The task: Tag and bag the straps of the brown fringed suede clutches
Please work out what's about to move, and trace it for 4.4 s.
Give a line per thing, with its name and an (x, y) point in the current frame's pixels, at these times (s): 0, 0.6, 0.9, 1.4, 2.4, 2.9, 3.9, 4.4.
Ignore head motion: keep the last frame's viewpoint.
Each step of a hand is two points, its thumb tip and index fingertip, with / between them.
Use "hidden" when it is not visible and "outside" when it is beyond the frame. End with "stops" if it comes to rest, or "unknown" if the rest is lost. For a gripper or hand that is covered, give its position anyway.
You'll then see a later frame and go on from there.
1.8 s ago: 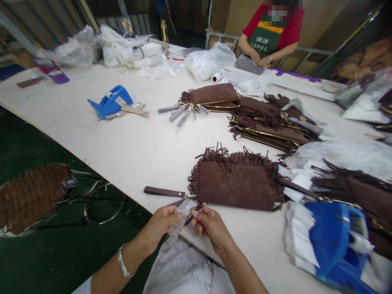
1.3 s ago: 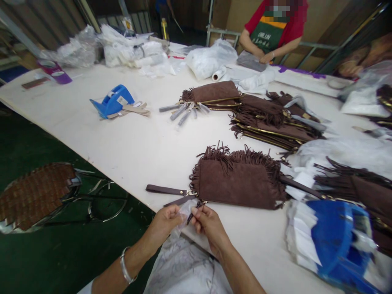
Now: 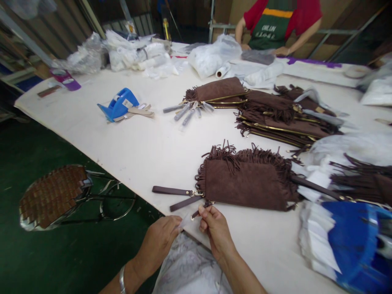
short clear plastic sleeve: (185, 220) (193, 226) (195, 222) (198, 215) (208, 214) (207, 211) (210, 213) (211, 218)
left hand: (181, 228)/(185, 227) (195, 229)/(194, 229) (197, 220)/(198, 223) (198, 218)/(201, 213) (205, 216)/(207, 208) (203, 214)/(205, 204) (213, 205)/(208, 201) (217, 206)/(212, 209)
right hand: (202, 207)/(204, 216) (201, 208)/(204, 217) (207, 208)/(206, 217) (211, 205)/(210, 215) (220, 212)/(216, 207) (219, 208)/(213, 212) (221, 207)/(213, 209) (222, 216)/(217, 217)

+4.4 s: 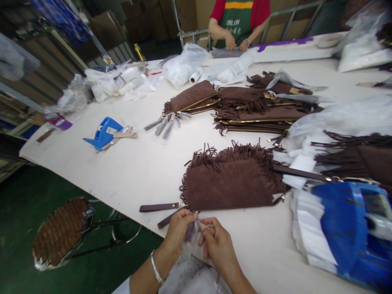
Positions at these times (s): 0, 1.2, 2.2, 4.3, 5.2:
right hand: (203, 225)/(201, 226) (199, 216)/(200, 222) (198, 218)/(198, 222) outside (240, 241)/(239, 244)

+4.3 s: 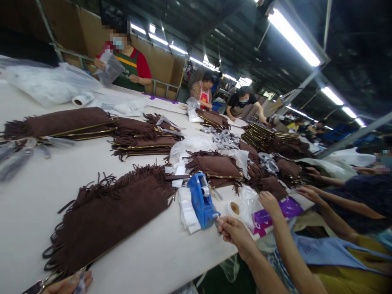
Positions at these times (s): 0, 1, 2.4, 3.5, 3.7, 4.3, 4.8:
brown fringed suede clutch: hidden (122, 211) (112, 215) (112, 215) (116, 213) (125, 211) (126, 210)
right hand: (219, 219)/(220, 225) (138, 252)/(138, 257) (86, 272)/(72, 269) (71, 286)/(78, 287) (73, 287)/(78, 290) (78, 287)/(83, 287) (82, 284)/(88, 286)

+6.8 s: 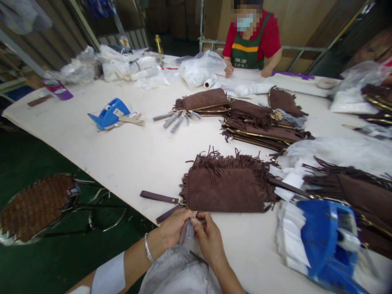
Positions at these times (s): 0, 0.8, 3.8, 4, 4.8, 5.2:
short clear plastic sleeve: (187, 232) (193, 236) (190, 208) stops
long clear plastic sleeve: hidden hidden (288, 189) (284, 196) (245, 226) (231, 225)
left hand: (198, 214)/(199, 217) (190, 233)/(196, 238) unknown
right hand: (197, 220)/(195, 219) (192, 253)/(195, 259) (288, 196)/(290, 197) (281, 200)/(284, 206) (265, 215)/(267, 225) (246, 219)/(246, 228)

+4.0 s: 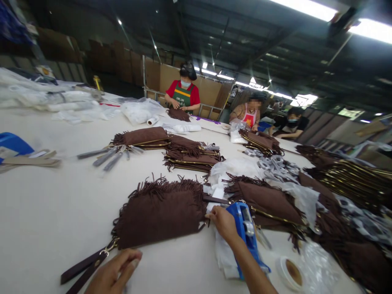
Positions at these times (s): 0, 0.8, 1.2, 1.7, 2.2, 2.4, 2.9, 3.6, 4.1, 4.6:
brown fringed suede clutch: (162, 216) (162, 216) (162, 216) (162, 216) (162, 216) (162, 216) (162, 216) (156, 217) (154, 219) (152, 220)
long clear plastic sleeve: (211, 209) (180, 255) (167, 261) outside outside outside outside outside outside outside
left hand: (140, 260)/(141, 260) (173, 269)/(170, 269) (162, 273)/(157, 282) outside outside outside outside outside outside outside
right hand: (210, 214)/(213, 218) (194, 233)/(198, 242) (180, 245)/(183, 256) (141, 263)/(146, 276) (120, 281)/(126, 283) (111, 291)/outside outside outside outside outside

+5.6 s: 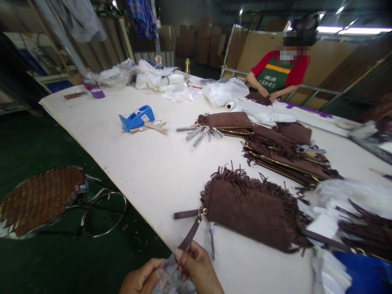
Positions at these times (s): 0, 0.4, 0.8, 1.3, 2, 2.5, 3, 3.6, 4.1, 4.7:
long clear plastic sleeve: (167, 273) (159, 266) (162, 274) (163, 273) (163, 272) (178, 270) (188, 267) (191, 247) (199, 237) (202, 233)
right hand: (177, 252)/(179, 257) (174, 242)/(176, 246) (177, 248)/(180, 250) (190, 232)/(193, 242) (197, 227)/(195, 234) (200, 237)/(196, 241) (202, 241)/(196, 243) (210, 239)/(202, 231) (215, 234)/(206, 227) (215, 232)/(205, 224)

